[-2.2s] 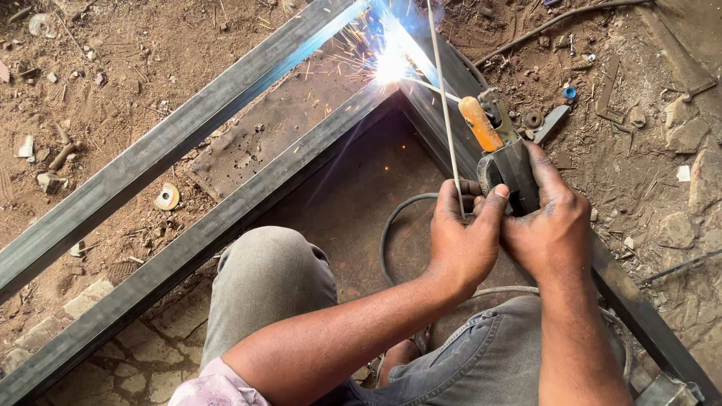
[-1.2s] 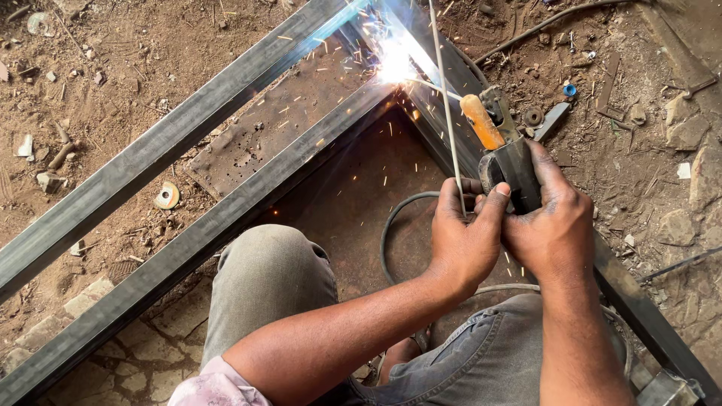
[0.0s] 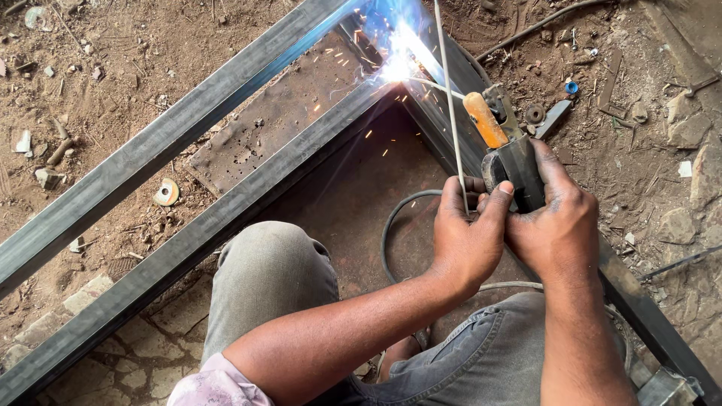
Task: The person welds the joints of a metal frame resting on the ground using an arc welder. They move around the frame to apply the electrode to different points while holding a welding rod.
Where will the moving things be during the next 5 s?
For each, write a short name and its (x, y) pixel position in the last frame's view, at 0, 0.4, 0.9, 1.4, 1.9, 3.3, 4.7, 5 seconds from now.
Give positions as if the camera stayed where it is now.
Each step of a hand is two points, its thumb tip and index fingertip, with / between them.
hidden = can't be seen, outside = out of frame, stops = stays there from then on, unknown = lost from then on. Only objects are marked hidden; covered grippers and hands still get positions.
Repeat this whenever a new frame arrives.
black and orange electrode holder: (507, 148) (507, 147) (507, 150) (507, 151) (505, 151) (443, 72) outside outside
straight welding rod: (451, 105) (452, 105) (452, 107) (452, 109) (450, 109) (349, 98) outside outside
left hand: (506, 186)/(487, 192) (506, 188)/(488, 194) (507, 188)/(487, 194) (508, 188)/(486, 194) (506, 189)/(488, 194) (440, 128)/(408, 119) outside outside
right hand: (481, 193)/(524, 140) (483, 188)/(525, 140) (481, 195)/(524, 143) (483, 196)/(525, 143) (484, 196)/(527, 144) (405, 131)/(432, 94) outside outside

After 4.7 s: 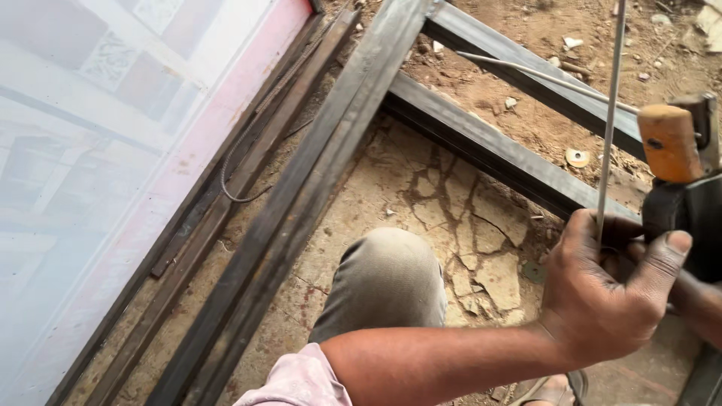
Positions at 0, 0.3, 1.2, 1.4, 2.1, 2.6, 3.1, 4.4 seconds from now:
black and orange electrode holder: (686, 180) (643, 115) (664, 50) (660, 51) (504, 97) (476, 107) (489, 122) (467, 134)
straight welding rod: (610, 118) (526, 71) (335, 166) (335, 175) hidden hidden (279, 44) (303, 51)
ladder-shaped steel tube frame: (615, 124) (615, 124) (664, 152) (663, 154) (581, 179) stops
left hand: (676, 246)/(640, 256) (591, 180)/(581, 206) (318, 201)/(305, 182) (326, 212)/(310, 191) (226, 106)/(213, 109) (378, 167)/(389, 156) (277, 101)/(293, 105) (296, 98)/(307, 106)
right hand: (633, 258)/(638, 217) (597, 203)/(605, 170) (611, 92)/(671, 29) (603, 100)/(664, 24) (491, 156)/(522, 72) (468, 162)/(494, 88) (468, 166)/(508, 101) (460, 181)/(490, 113)

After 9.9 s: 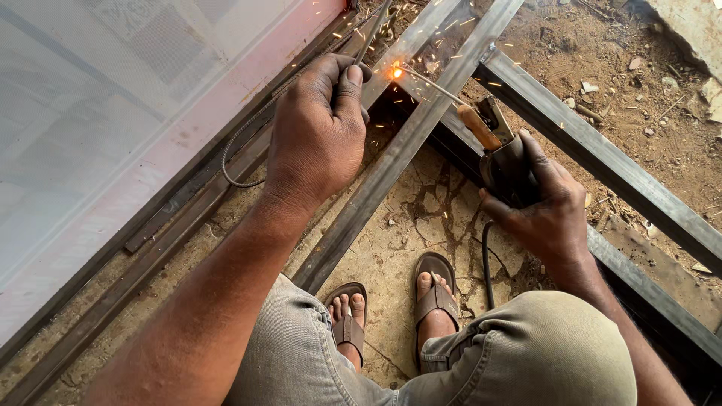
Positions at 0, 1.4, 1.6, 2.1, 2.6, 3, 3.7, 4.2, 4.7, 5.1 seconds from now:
black and orange electrode holder: (500, 149) (494, 150) (494, 149) (491, 150) (492, 156) (543, 84) outside hidden hidden hidden
straight welding rod: (373, 30) (377, 31) (376, 32) (375, 34) (388, 36) (413, 48) hidden hidden hidden hidden
left hand: (357, 69)/(364, 79) (359, 72)/(368, 81) (359, 71)/(368, 80) (360, 72)/(367, 81) (372, 72)/(377, 81) (426, 75)/(416, 79) unknown
right hand: (485, 197)/(525, 131) (481, 197)/(519, 134) (481, 197)/(517, 133) (480, 200)/(513, 134) (480, 205)/(517, 135) (511, 126)/(554, 77) outside unknown

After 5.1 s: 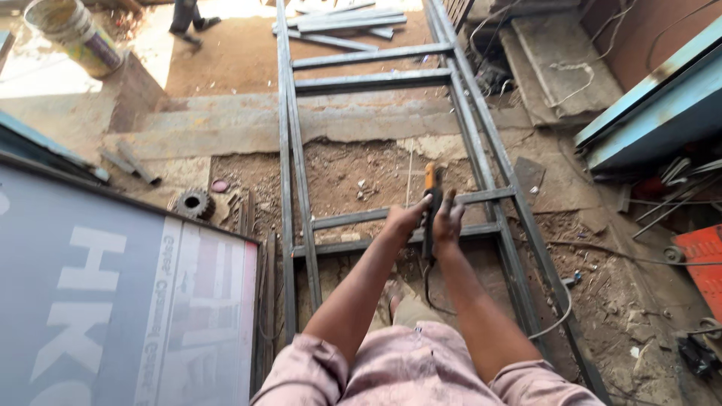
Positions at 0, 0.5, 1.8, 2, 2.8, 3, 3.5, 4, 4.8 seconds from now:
black and orange electrode holder: (432, 201) (426, 165) (447, 32) outside outside outside (442, 2) outside outside
straight welding rod: hidden hidden (453, 13) outside (358, 21) (340, 30) (298, 53) (320, 46) (361, 21)
left hand: (429, 196)/(420, 215) (438, 167)/(425, 173) (449, 36)/(446, 57) (432, 2)/(431, 25) (337, 77)/(340, 86) (347, 63)/(350, 73) (313, 59)/(315, 68) (325, 49)/(323, 67) (367, 27)/(368, 35)
right hand: (451, 190)/(448, 195) (442, 194)/(436, 201) (432, 36)/(435, 47) (419, 5)/(422, 16) outside (422, 1)/(428, 12) (431, 8)/(437, 15) outside outside

